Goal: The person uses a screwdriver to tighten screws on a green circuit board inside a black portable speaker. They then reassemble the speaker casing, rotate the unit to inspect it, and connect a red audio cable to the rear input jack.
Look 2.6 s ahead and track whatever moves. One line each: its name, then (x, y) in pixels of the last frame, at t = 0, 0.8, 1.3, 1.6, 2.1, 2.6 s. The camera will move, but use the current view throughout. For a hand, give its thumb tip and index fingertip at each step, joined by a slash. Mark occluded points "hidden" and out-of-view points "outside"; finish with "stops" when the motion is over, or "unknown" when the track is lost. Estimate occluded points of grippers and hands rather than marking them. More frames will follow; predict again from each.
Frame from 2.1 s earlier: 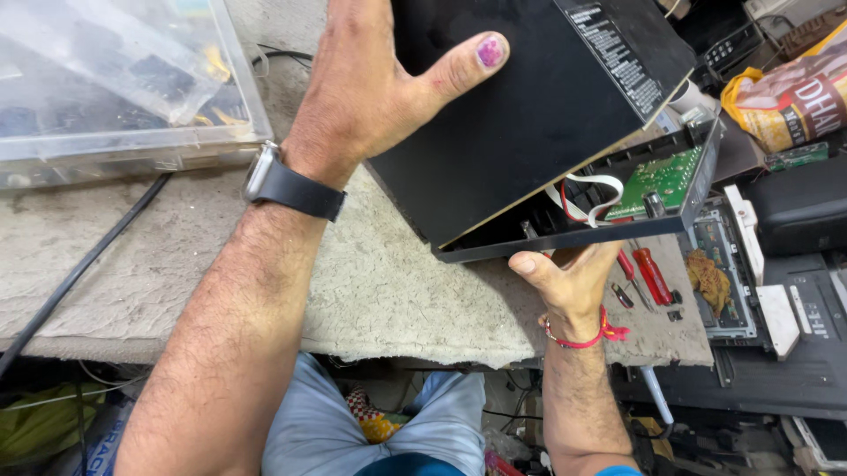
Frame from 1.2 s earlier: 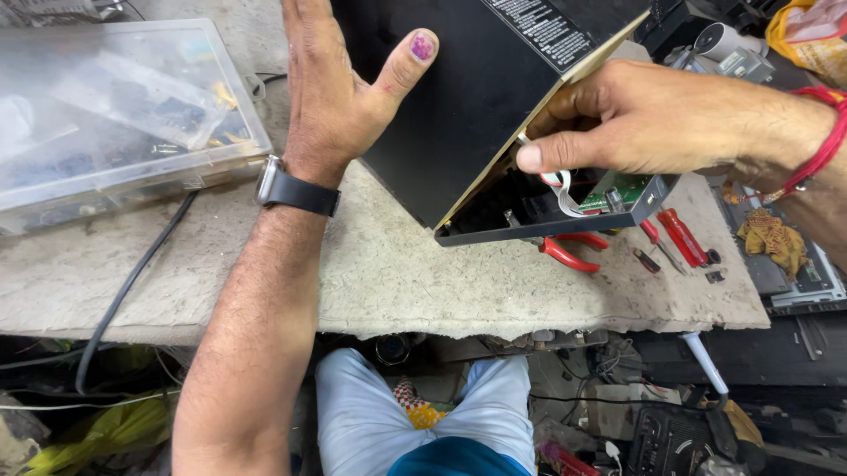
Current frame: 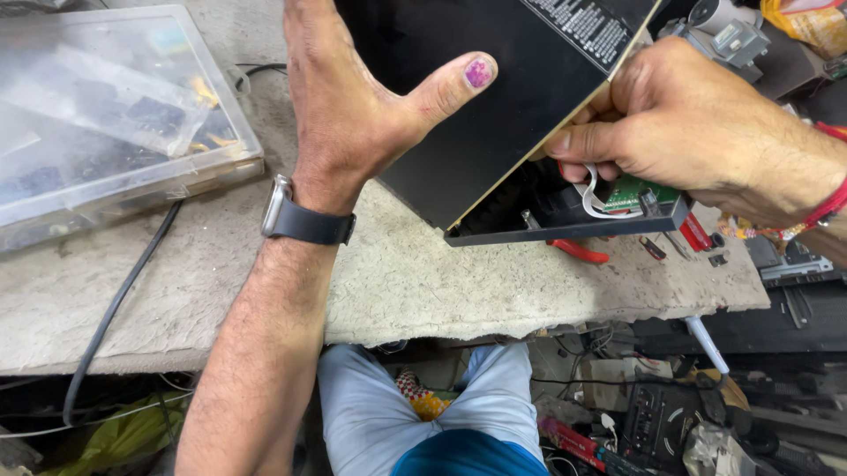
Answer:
black speaker cabinet: hidden (471, 98) (492, 87) (493, 76) (466, 75) (495, 61)
speaker front panel with green circuit board: (589, 209) (589, 209) (589, 209) (614, 186) (615, 145) (633, 134)
right hand: (561, 148)/(558, 157) (552, 157)/(568, 115) (675, 158)/(755, 33) (541, 272)/(595, 160) (532, 235)/(591, 97) (536, 224)/(643, 58)

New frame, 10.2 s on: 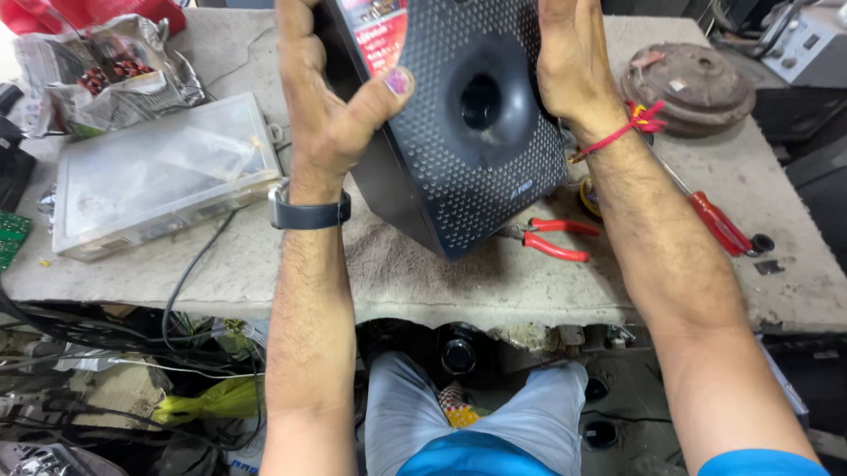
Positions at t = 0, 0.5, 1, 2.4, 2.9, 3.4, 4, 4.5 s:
black speaker cabinet: (430, 112) (461, 134) (455, 153) (459, 178) (447, 184) (435, 190) (435, 190) (450, 52)
speaker front panel with green circuit board: (476, 119) (494, 135) (492, 131) (468, 170) (458, 165) (448, 161) (448, 161) (464, 119)
left hand: (404, 88)/outside (420, 85)/(385, 24) unknown
right hand: (576, 14)/outside (563, 132)/(613, 23) (485, 216)/(577, 78) (457, 215)/(475, 140) unknown

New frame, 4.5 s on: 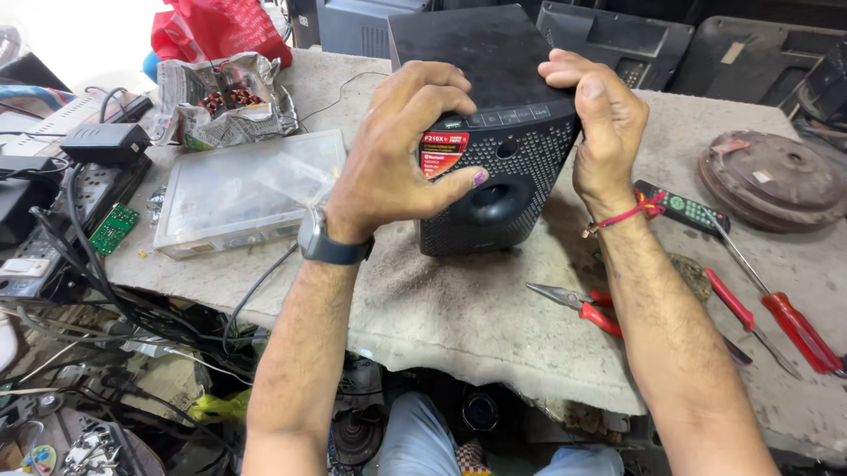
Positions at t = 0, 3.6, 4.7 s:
black speaker cabinet: (487, 126) (496, 152) (483, 170)
speaker front panel with green circuit board: (496, 182) hidden (505, 216)
left hand: (477, 172)/(461, 110) (411, 149)/(386, 97) (428, 154)/(406, 104)

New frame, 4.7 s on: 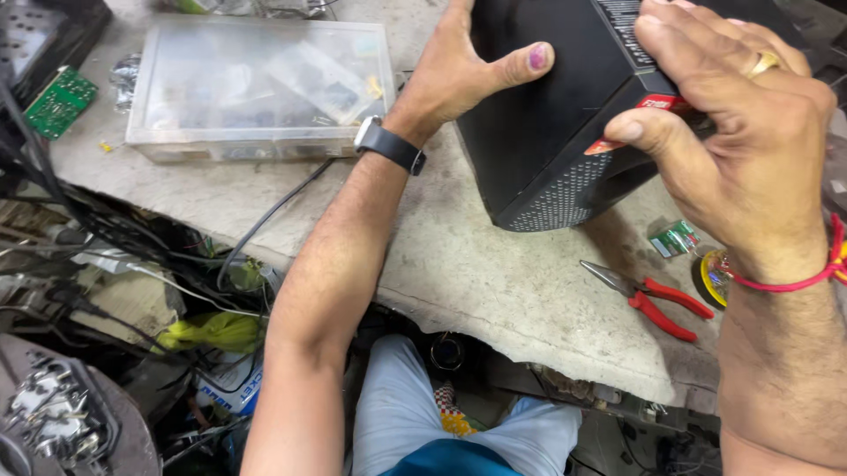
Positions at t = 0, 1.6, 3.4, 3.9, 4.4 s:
black speaker cabinet: (582, 106) (574, 134) (596, 110) (598, 120) (594, 111)
speaker front panel with green circuit board: (596, 172) (620, 143) (615, 124) (625, 132) (646, 140)
left hand: (542, 68)/outside (495, 36)/(476, 55) unknown
right hand: (618, 139)/(660, 48) (537, 218)/(712, 152) (616, 190)/(621, 127) (611, 196)/(651, 129) (514, 245)/(697, 173)

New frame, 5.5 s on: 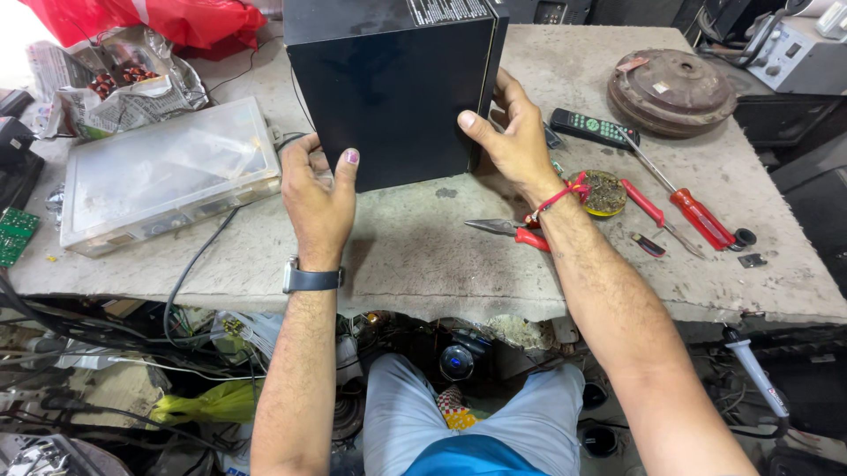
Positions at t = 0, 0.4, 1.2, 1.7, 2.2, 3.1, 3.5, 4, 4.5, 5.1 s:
black speaker cabinet: (394, 93) (403, 106) (439, 101) (448, 104) (441, 104) (447, 92) (446, 93) (464, 79) stops
audio cable with red plug: hidden (256, 98) (271, 129) (319, 173) (298, 187) (320, 150) (328, 155) (319, 143) (331, 146) (332, 148)
left hand: (353, 155)/(320, 138) (345, 159)/(320, 141) (284, 128)/(267, 112) (328, 181)/(336, 153) (305, 189)/(317, 181) (319, 155)/(318, 143) (330, 156)/(326, 147) (319, 154)/(315, 140) (328, 153)/(328, 149) (329, 154)/(329, 149)
right hand: (460, 119)/(478, 69) (469, 123)/(483, 90) (504, 96)/(502, 61) (502, 103)/(502, 62) (502, 101)/(502, 61) (558, 62)/(586, 6) (524, 43)/outside (551, 46)/(523, 17) (542, 45)/(512, 4) (550, 51)/(525, 1)

